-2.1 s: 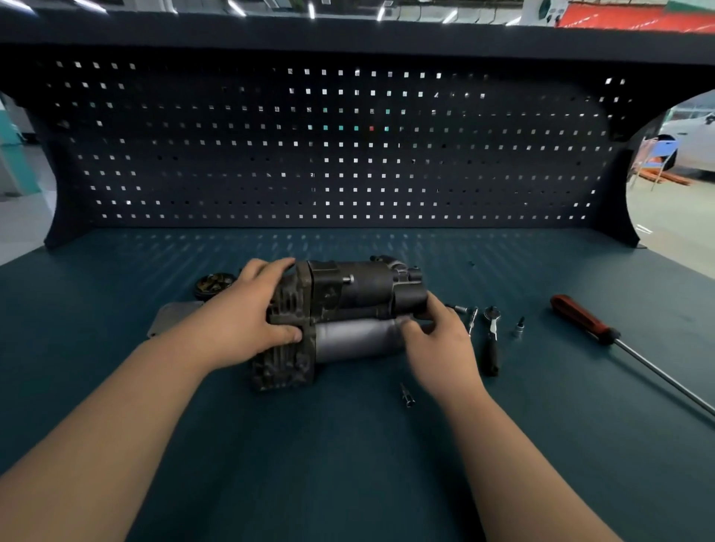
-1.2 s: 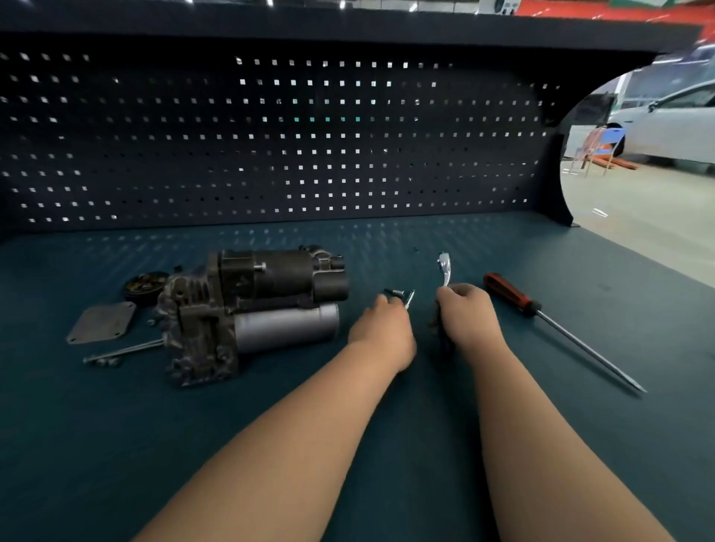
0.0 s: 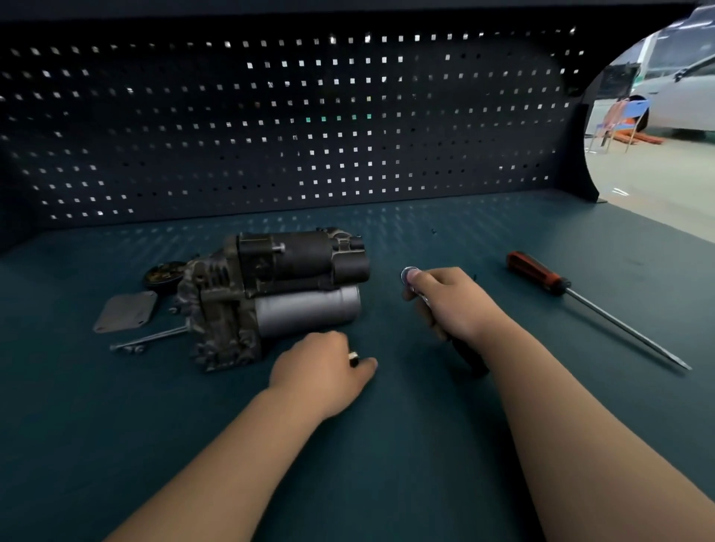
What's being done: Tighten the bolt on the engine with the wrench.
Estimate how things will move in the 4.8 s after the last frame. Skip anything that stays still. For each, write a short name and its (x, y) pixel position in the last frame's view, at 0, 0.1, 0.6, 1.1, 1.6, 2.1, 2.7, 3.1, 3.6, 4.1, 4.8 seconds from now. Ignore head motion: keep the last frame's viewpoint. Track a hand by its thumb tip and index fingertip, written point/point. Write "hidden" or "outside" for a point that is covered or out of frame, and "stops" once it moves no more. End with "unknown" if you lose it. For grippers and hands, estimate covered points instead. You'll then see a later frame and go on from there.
black-handled ratchet wrench: (442, 317) (439, 318) (394, 354) (373, 359) (362, 372) (364, 383) (373, 331) (404, 307) (408, 304) (407, 306) (393, 304)
chrome extension bar: (353, 358) (360, 354) (332, 329) (332, 335) (311, 363) (275, 419) (312, 330) (331, 293) (338, 286) (335, 289) (327, 293)
small socket bit: hidden hidden hidden hidden hidden (362, 441) (342, 347) (300, 330) (284, 309) (287, 314) (289, 323)
left hand: (376, 354)/(341, 368) (371, 349)/(346, 363) (354, 335)/(338, 328) (352, 346)/(339, 325) (349, 397)/(355, 388) (339, 458)/(336, 442) (338, 357)/(325, 352) (303, 335)/(293, 320) (295, 314)/(283, 307) (298, 316)/(304, 310) (306, 329)/(280, 342)
right hand: (408, 265)/(407, 299) (408, 263)/(405, 300) (348, 302)/(362, 352) (336, 302)/(347, 352) (321, 329)/(347, 382) (315, 359)/(370, 404) (351, 286)/(355, 336) (391, 253)/(387, 307) (403, 246)/(393, 302) (395, 251)/(397, 307) (390, 251)/(389, 308)

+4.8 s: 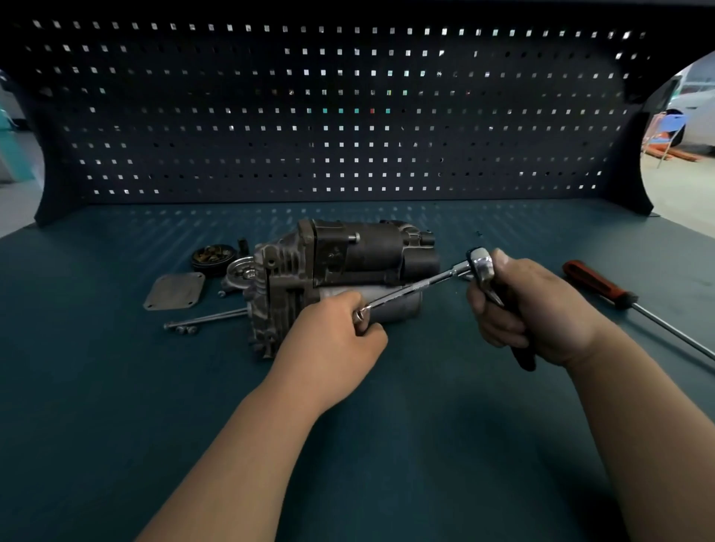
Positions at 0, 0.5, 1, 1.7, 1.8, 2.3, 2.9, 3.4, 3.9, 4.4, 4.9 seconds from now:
black and silver engine unit: (340, 280) (340, 280) (340, 280) (340, 280) (340, 280) (334, 278) (332, 271) (331, 269) (329, 268) (329, 269) (323, 271)
black-handled ratchet wrench: (504, 306) (505, 316) (505, 326) (459, 259) (461, 234) (498, 195) (454, 162) (470, 206) (494, 205) (503, 182) (483, 170)
chrome extension bar: (411, 288) (411, 313) (420, 323) (413, 330) (422, 320) (427, 190) (384, 218) (405, 256) (416, 256) (412, 245) (403, 234)
small socket bit: (360, 316) (364, 336) hidden hidden hidden (393, 151) (333, 213) (364, 249) (368, 249) (363, 244) (354, 239)
silver engine bolt: (353, 238) (353, 238) (353, 238) (353, 238) (353, 238) (353, 238) (353, 238) (353, 238) (353, 238) (353, 238) (327, 236)
left hand: (375, 324)/(352, 335) (407, 354)/(362, 363) (419, 374)/(374, 379) (403, 336)/(371, 383) (413, 321)/(374, 352) (331, 252)/(295, 201) (339, 248)/(339, 212) (336, 243)/(333, 207) (335, 244)/(332, 205) (335, 245)/(333, 197) (338, 261)/(343, 213)
right hand: (494, 249)/(474, 309) (492, 269)/(476, 327) (480, 278)/(477, 338) (425, 285)/(417, 307) (440, 265)/(445, 309) (457, 205)/(449, 219) (425, 192)/(402, 216) (445, 232)/(444, 256) (462, 231)/(456, 263) (466, 214)/(455, 237) (450, 201)/(440, 217)

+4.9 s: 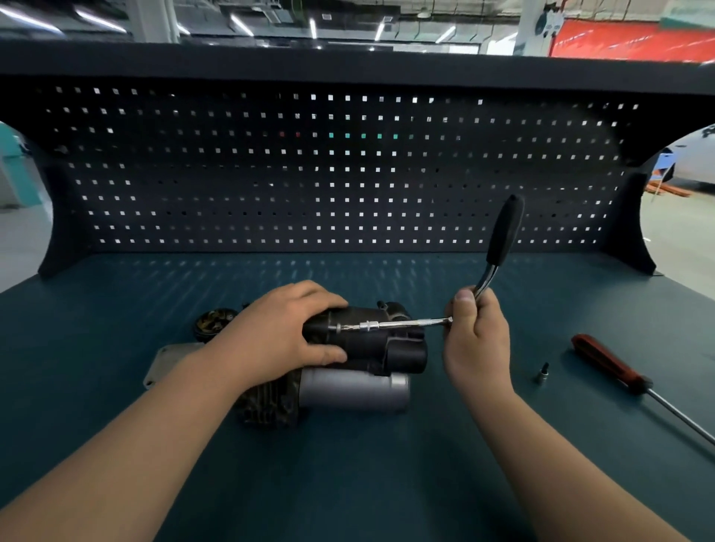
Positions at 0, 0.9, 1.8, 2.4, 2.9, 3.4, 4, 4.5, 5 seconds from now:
black and silver engine unit: (331, 364) (311, 345) (311, 349) (316, 348) stops
black-handled ratchet wrench: (493, 265) (426, 293) (471, 325) (442, 270) (473, 326) (444, 286) (462, 372) (445, 256) (453, 270)
chrome extension bar: (412, 323) (384, 319) (383, 314) (390, 318) (388, 310) (388, 325) stops
small socket bit: (362, 326) (333, 315) (335, 315) (345, 315) (343, 312) (341, 317) stops
silver engine bolt: (335, 327) (311, 312) (314, 315) hidden hidden hidden hidden hidden hidden
left hand: (346, 355)/(351, 301) (331, 323)/(333, 306) (346, 328)/(347, 295) (351, 320)/(348, 314) (350, 317)/(346, 311) (358, 317)/(346, 314) (354, 315)/(342, 312) (356, 313)/(345, 310) (357, 322)/(341, 316)
right hand: (460, 292)/(450, 309) (420, 303)/(408, 323) (420, 328)/(411, 303) (431, 296)/(417, 310) (422, 322)/(416, 295) (429, 297)/(416, 335) (412, 334)/(408, 312) (401, 272)/(397, 319) (407, 281)/(400, 325)

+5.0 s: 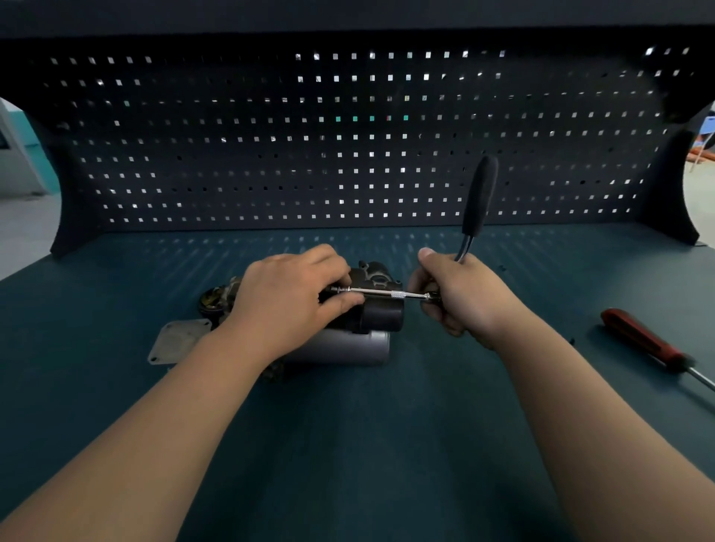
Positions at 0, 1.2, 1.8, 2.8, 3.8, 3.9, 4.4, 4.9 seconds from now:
black-handled ratchet wrench: (468, 236) (470, 248) (471, 334) (477, 279) (473, 297) (472, 316) (474, 295) (469, 247)
right hand: (417, 250)/(408, 297) (420, 254)/(410, 299) (426, 280)/(416, 292) (425, 255)/(414, 276) (413, 273)/(418, 295) (413, 282)/(411, 293) (415, 273)/(415, 306) (419, 252)/(406, 298)

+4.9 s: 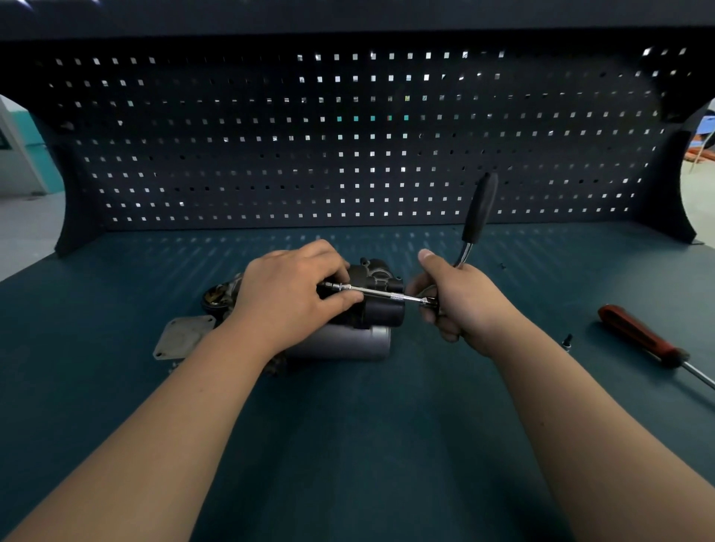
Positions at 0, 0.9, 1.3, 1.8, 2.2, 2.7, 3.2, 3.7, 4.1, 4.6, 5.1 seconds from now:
black-handled ratchet wrench: (468, 244) (470, 311) (469, 251) (473, 262) (471, 324) (474, 254) (471, 246) (468, 329) (473, 259) (466, 228) (472, 275)
chrome extension bar: (391, 295) (380, 289) (389, 296) (388, 290) (389, 288) (392, 292) (389, 291) (383, 287) (391, 292) (392, 285) (391, 281)
left hand: (361, 292)/(346, 287) (361, 288)/(347, 283) (363, 294)/(347, 288) (361, 286)/(347, 285) (361, 285)/(347, 284) (357, 300)/(348, 276) (355, 289)/(348, 280) (354, 286)/(348, 278) (356, 286)/(349, 282) (355, 278)/(349, 278) (354, 279)/(346, 279)
right hand: (419, 248)/(407, 293) (402, 283)/(409, 294) (416, 251)/(407, 295) (412, 260)/(414, 286) (401, 293)/(413, 286) (417, 252)/(408, 288) (416, 259)/(406, 289) (414, 283)/(413, 282) (418, 254)/(407, 282) (430, 232)/(418, 272) (434, 292)/(426, 273)

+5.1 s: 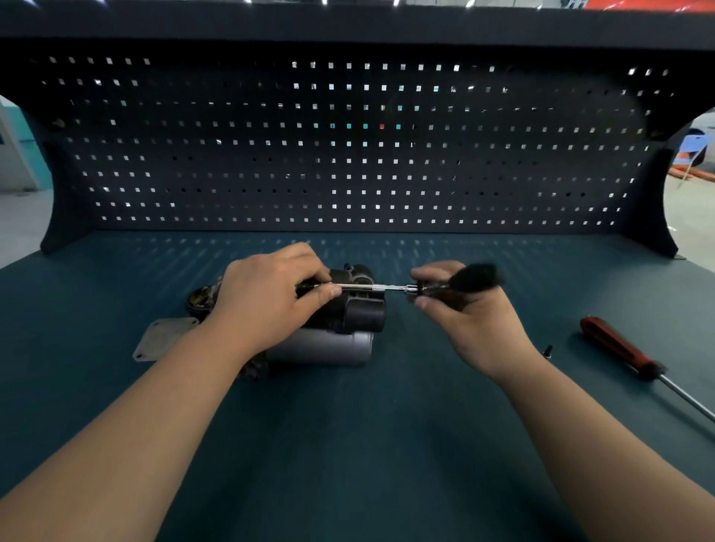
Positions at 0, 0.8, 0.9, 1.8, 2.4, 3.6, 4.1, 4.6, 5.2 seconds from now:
black-handled ratchet wrench: (452, 284) (454, 254) (449, 250) (456, 315) (456, 285) (455, 312) (456, 288) (442, 264) (456, 272)
chrome extension bar: (373, 287) (372, 298) (373, 299) (374, 292) (372, 298) (373, 293) (373, 296) (373, 304) (372, 298)
left hand: (336, 285)/(329, 284) (341, 295)/(330, 287) (342, 296)/(330, 289) (342, 289)/(330, 289) (343, 298)/(328, 289) (343, 292)/(326, 289) (344, 298)/(327, 291) (344, 297)/(329, 293) (345, 292)/(329, 292)
right hand: (416, 300)/(407, 281) (417, 299)/(413, 294) (419, 295)/(414, 297) (415, 315)/(419, 293) (416, 305)/(416, 295) (413, 314)/(416, 293) (415, 305)/(416, 294) (421, 286)/(414, 311) (417, 299)/(412, 291)

